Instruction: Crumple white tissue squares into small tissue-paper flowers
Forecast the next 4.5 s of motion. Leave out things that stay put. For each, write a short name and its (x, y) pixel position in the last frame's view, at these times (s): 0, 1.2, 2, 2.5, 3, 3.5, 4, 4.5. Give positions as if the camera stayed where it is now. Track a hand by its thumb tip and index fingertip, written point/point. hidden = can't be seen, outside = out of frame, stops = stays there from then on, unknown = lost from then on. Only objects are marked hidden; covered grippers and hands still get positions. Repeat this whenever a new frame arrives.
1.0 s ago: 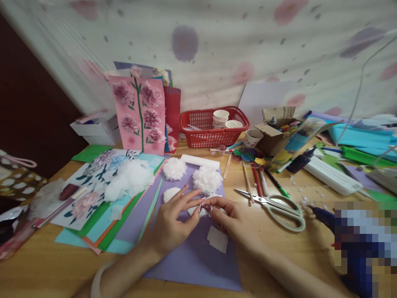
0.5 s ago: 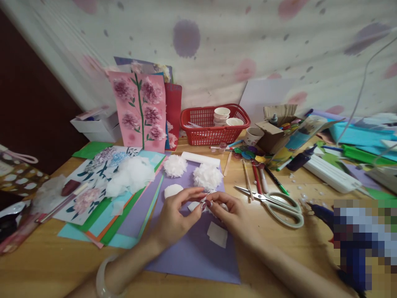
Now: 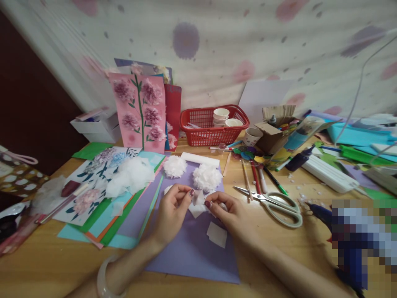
small stack of white tissue squares: (199, 199) (205, 202) (204, 200) (202, 199) (205, 197) (198, 199) (201, 208) (201, 212)
left hand: (194, 192)/(192, 194) (196, 196)/(200, 189) (200, 203)/(201, 195) (203, 202)/(196, 192) (202, 198)/(200, 194) (202, 200)/(194, 206) (210, 211)/(196, 215) (197, 195)/(199, 223)
right hand: (205, 202)/(206, 207) (212, 205)/(211, 205) (207, 209)/(207, 213) (204, 202)/(203, 204) (208, 198)/(210, 205) (205, 205)/(209, 211) (207, 214)/(207, 226) (204, 214)/(206, 228)

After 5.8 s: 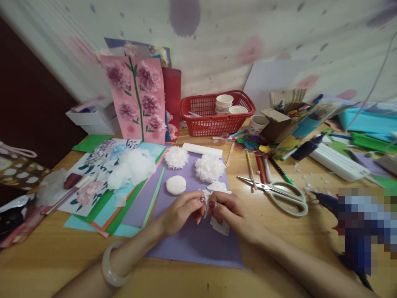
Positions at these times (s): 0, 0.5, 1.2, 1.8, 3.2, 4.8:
small stack of white tissue squares: (207, 203) (204, 196) (202, 190) (206, 198) (207, 205) (198, 194)
left hand: (206, 199)/(202, 215) (194, 193)/(189, 204) (191, 186)/(201, 183) (202, 195)/(201, 209) (207, 205)/(206, 225) (191, 188)/(188, 190)
right hand: (213, 206)/(218, 217) (217, 194)/(217, 207) (214, 191)/(215, 203) (212, 195)/(220, 209) (211, 204)/(217, 225) (202, 204)/(209, 218)

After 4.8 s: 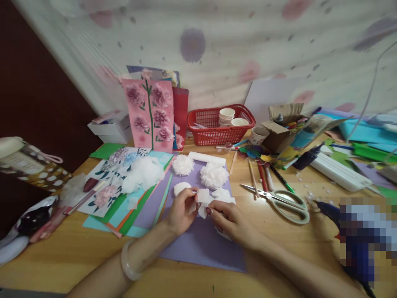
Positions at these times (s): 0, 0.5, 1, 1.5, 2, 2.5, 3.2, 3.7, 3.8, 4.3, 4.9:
small stack of white tissue squares: (203, 198) (201, 195) (229, 205) (222, 202) (217, 204) (216, 200) (214, 210) (212, 204) (211, 204) (213, 202) (212, 199)
right hand: (207, 208)/(213, 221) (209, 205)/(209, 216) (220, 193)/(216, 197) (231, 182)/(216, 185) (224, 194)/(211, 189) (216, 206)/(210, 189) (215, 206)/(219, 219) (217, 204)/(217, 215) (218, 204)/(215, 211) (217, 200)/(216, 204) (217, 199)/(215, 205)

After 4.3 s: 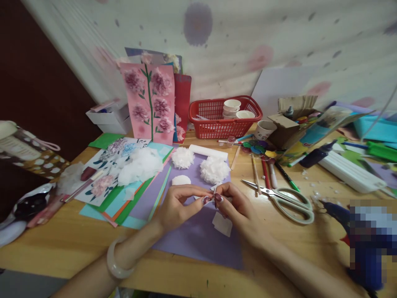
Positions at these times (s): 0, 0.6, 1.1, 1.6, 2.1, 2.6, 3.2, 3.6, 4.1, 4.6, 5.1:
small stack of white tissue squares: (212, 197) (211, 194) (208, 197) (205, 189) (206, 193) (209, 191) (209, 193) (209, 194) (209, 194) (204, 192) (209, 198)
left hand: (206, 199)/(213, 198) (205, 196)/(213, 193) (204, 195)/(210, 194) (195, 186)/(199, 184) (199, 190)/(198, 184) (192, 185)/(202, 187) (205, 195)/(207, 195) (207, 200)/(203, 201) (204, 197)/(207, 191) (191, 182)/(192, 182) (203, 201)/(215, 195)
right hand: (217, 195)/(215, 200) (217, 194)/(214, 200) (212, 197)/(211, 203) (216, 193)/(216, 199) (211, 197)/(214, 208) (215, 192)/(217, 202) (215, 196)/(210, 200) (214, 195)/(210, 206) (213, 197)/(206, 202) (213, 198)/(211, 206) (211, 197)/(211, 204)

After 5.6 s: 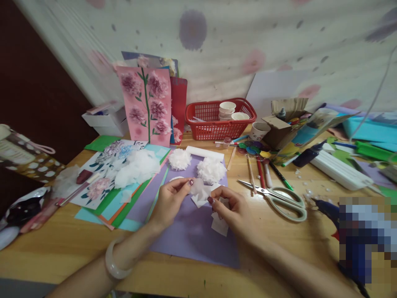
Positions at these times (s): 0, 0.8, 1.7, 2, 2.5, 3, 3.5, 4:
small stack of white tissue squares: (201, 190) (219, 200) (210, 193) (200, 184) (204, 191) (203, 200) (204, 201) (205, 204)
left hand: (191, 182)/(193, 179) (152, 158)/(150, 154) (200, 192)/(202, 190) (196, 187)/(193, 176) (200, 190)/(197, 191) (205, 198)/(199, 198) (207, 203)/(196, 204) (209, 208)/(199, 208)
right hand: (209, 198)/(211, 204) (217, 188)/(210, 188) (212, 198)/(207, 184) (220, 197)/(214, 183) (207, 194)/(207, 193) (203, 201)/(210, 205) (206, 199)/(207, 207) (206, 201)/(208, 208)

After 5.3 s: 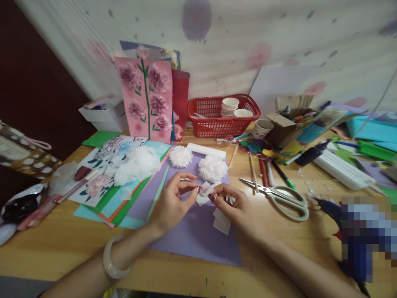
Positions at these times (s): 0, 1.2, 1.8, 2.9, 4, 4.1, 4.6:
small stack of white tissue squares: (206, 190) (208, 194) (206, 190) (211, 191) (206, 199) (206, 200) (212, 192)
left hand: (199, 189)/(194, 181) (200, 197)/(209, 192) (195, 188)/(202, 182) (188, 177)/(185, 174) (204, 195)/(204, 197) (204, 193)/(206, 198) (205, 198)/(216, 194)
right hand: (210, 195)/(211, 200) (211, 194)/(209, 197) (211, 196)/(211, 200) (217, 197)/(221, 201) (207, 202)/(207, 207) (207, 203)/(206, 209) (216, 193)/(214, 204)

